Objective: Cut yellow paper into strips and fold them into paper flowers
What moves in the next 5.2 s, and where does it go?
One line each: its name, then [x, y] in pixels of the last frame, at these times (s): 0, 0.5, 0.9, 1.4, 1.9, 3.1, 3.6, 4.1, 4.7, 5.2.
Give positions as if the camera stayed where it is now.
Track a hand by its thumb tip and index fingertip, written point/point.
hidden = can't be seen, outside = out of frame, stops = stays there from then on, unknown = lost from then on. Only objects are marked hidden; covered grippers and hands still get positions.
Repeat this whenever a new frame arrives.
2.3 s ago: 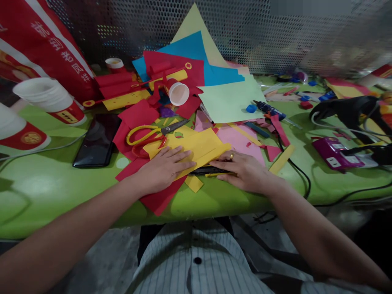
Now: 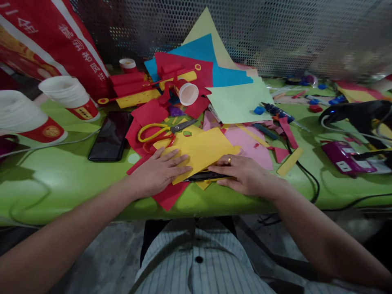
yellow paper sheet: [201, 151] [200, 151] [200, 152] [196, 149] [196, 147] [196, 145] [201, 147] stops
black and yellow utility knife: [209, 176] [207, 176] [206, 177] [238, 136] [245, 131] stops
long yellow paper strip: hidden hidden hidden [213, 157] [208, 159] [171, 117] stops
left hand: [171, 174]/[190, 169] [171, 174]/[190, 169] [172, 175]/[190, 170] [187, 178]/[190, 167] [188, 175]/[182, 167] [203, 174]/[192, 167] [197, 172]/[193, 168] [196, 169]/[194, 163] [199, 166]/[195, 161] [199, 167]/[196, 159]
right hand: [216, 180]/[205, 170] [213, 182]/[203, 171] [212, 183]/[202, 172] [238, 145]/[234, 133] [225, 145]/[219, 137] [226, 158]/[220, 155] [233, 152]/[236, 158] [213, 161]/[212, 164] [213, 164]/[211, 163] [233, 177]/[232, 186]

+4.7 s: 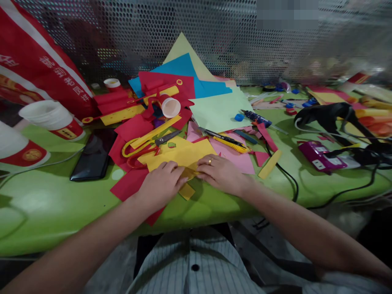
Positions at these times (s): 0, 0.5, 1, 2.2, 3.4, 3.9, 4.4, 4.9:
thin yellow paper sliver: hidden [201, 189] [208, 269] stops
left hand: [183, 177]/[181, 173] [184, 179]/[181, 171] [184, 177]/[182, 173] [173, 171]/[166, 176] [171, 172]/[176, 169] [188, 178]/[190, 179] [190, 187]/[191, 173] [174, 195]/[174, 181]
right hand: [197, 175]/[196, 173] [211, 188]/[213, 196] [202, 168]/[195, 169] [206, 158]/[213, 160] [205, 158]/[211, 157] [204, 162]/[202, 158] [203, 173]/[196, 163] [216, 163]/[207, 156]

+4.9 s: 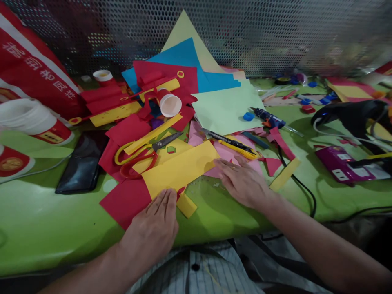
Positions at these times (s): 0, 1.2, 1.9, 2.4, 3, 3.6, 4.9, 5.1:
yellow paper sheet: [181, 168] [180, 157] [178, 155] [179, 156] [176, 158] [176, 155] [176, 161] [176, 154]
left hand: [173, 215]/[174, 195] [194, 172]/[203, 168] [201, 176]/[199, 169] [187, 169]/[184, 173] [173, 167]/[165, 167] [179, 174]/[187, 170] [161, 187]/[169, 183] [184, 170]/[191, 165]
right hand: [222, 174]/[212, 163] [232, 144]/[230, 139] [213, 164]/[205, 163] [209, 157]/[205, 157] [207, 155]/[203, 156] [202, 170]/[192, 164] [197, 182]/[188, 168] [198, 183]/[188, 168]

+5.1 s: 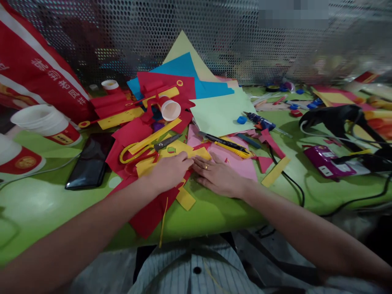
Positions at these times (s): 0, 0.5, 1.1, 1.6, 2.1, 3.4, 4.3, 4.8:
black and yellow utility knife: [228, 144] [228, 142] [227, 141] [222, 149] [221, 154] [223, 155] [219, 156] [220, 157]
left hand: [184, 168]/[190, 164] [191, 164]/[193, 165] [189, 160]/[199, 157] [189, 159]/[201, 156] [184, 161]/[199, 157] [186, 159]/[199, 153] [183, 163]/[195, 159] [184, 164]/[195, 158]
right hand: [196, 179]/[188, 166] [224, 148]/[218, 142] [231, 143]/[226, 140] [228, 145]/[231, 149] [224, 149]/[226, 153] [231, 149]/[233, 154] [223, 151]/[223, 155] [224, 151]/[223, 155]

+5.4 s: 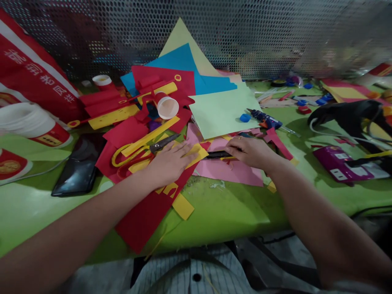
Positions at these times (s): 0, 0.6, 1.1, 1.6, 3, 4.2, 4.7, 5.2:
black and yellow utility knife: [222, 154] [221, 154] [218, 155] [213, 159] [213, 159] [212, 163] stops
left hand: [183, 163]/[197, 155] [184, 160]/[197, 156] [183, 159]/[197, 155] [184, 159]/[197, 155] [176, 170]/[190, 160] [183, 166]/[195, 158] [185, 165]/[196, 157] [168, 175]/[184, 167]
right hand: [226, 148]/[227, 153] [225, 148]/[226, 153] [223, 149]/[223, 153] [219, 153]/[219, 157] [219, 153]/[219, 156] [217, 157]/[216, 159] stops

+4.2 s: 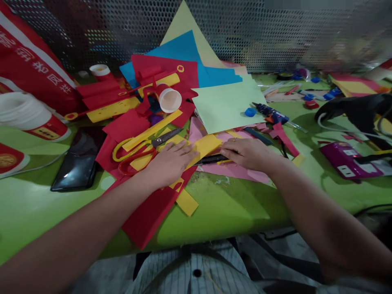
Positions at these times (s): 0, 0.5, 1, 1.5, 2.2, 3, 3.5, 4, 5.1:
black and yellow utility knife: [216, 158] [215, 160] [215, 158] [213, 160] [213, 163] [215, 160] [213, 163] [209, 165] [205, 170]
left hand: [186, 161]/[198, 153] [188, 160]/[199, 152] [170, 170]/[186, 162] [171, 167]/[189, 159] [171, 167]/[190, 160] [168, 174]/[187, 163] [168, 174]/[188, 165] [169, 174]/[188, 164] [172, 174]/[189, 164]
right hand: [222, 152]/[220, 154] [221, 153]/[220, 156] [221, 152]/[220, 153] [219, 153]/[221, 155] [218, 155]/[219, 157] [220, 153]/[219, 155] [218, 156]/[220, 159] [215, 160]/[220, 164] [211, 163]/[216, 167]

